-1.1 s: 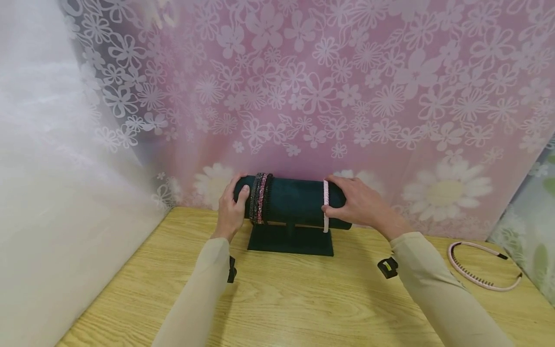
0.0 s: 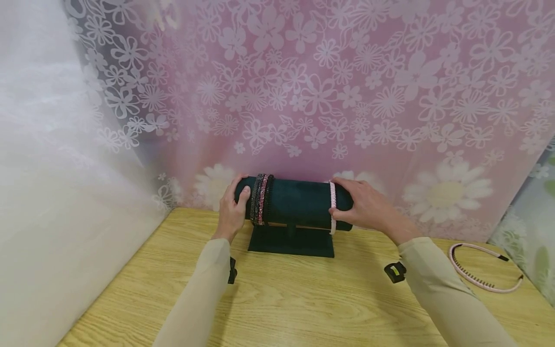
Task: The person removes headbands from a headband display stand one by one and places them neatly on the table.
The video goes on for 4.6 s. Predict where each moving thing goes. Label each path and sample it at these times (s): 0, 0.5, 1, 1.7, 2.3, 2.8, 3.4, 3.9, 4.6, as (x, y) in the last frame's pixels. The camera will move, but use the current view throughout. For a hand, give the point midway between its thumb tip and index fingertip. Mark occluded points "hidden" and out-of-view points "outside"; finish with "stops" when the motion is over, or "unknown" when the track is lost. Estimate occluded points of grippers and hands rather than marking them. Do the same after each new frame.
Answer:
pink toothed headband: (333, 206) (337, 208) (340, 207) (341, 205) (347, 205) (351, 204) (355, 204) (365, 206) (393, 220)
right hand: (337, 194) (340, 196) (340, 196) (349, 200) (354, 206) (358, 207) (364, 210) (376, 215) (401, 231)

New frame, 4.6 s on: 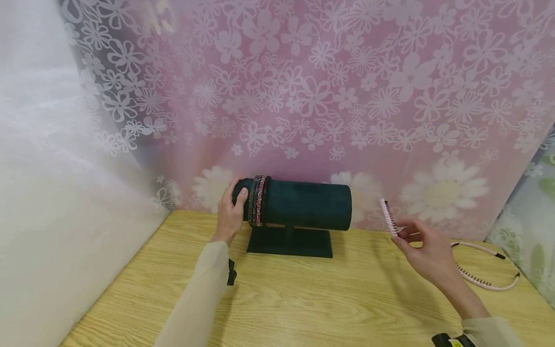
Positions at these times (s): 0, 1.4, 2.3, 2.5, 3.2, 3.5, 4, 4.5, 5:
pink toothed headband: (389, 220) (405, 249) (418, 260) (419, 258) stops
right hand: (398, 231) (402, 259) (403, 267) (404, 265) (410, 261) (407, 249) (388, 229) (368, 220) (345, 211)

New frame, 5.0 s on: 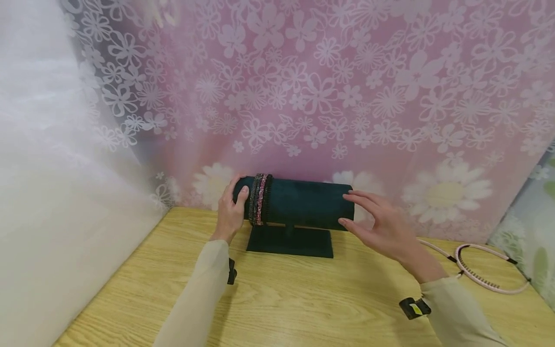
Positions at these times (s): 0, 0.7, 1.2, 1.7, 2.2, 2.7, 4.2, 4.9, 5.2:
right hand: (348, 210) (323, 201) (307, 194) (295, 189) (278, 185) (273, 185) (271, 190) (273, 189) (277, 190)

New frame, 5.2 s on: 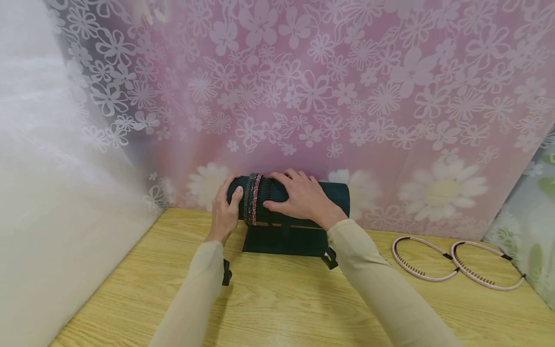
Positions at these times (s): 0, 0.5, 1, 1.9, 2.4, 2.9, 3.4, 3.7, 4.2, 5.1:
black toothed headband: (269, 200) (273, 199) (277, 200) (283, 200) (288, 201) (292, 202) (301, 202) (306, 203) (313, 204) (319, 204)

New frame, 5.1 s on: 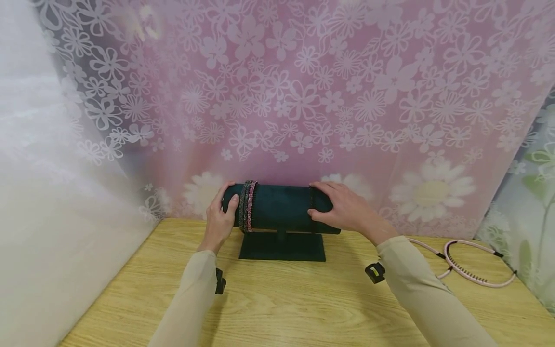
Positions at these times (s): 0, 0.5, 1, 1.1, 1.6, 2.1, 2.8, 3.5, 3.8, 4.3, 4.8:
black toothed headband: (312, 208) (317, 208) (322, 209) (322, 209) (325, 209) (328, 209) (332, 209) (332, 209) (333, 208) (337, 208) (338, 208)

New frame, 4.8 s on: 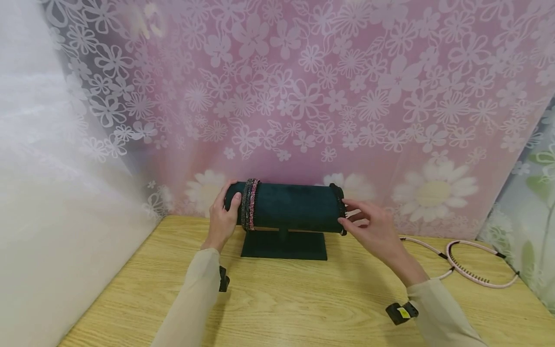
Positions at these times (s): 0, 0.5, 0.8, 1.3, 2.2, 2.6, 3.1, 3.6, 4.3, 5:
black toothed headband: (341, 207) (342, 207) (342, 207) (354, 208) (366, 231) (364, 238) (360, 244) (361, 251) stops
right hand: (346, 210) (349, 216) (350, 215) (363, 216) (375, 241) (374, 248) (367, 258) (356, 264) (352, 268) (364, 258)

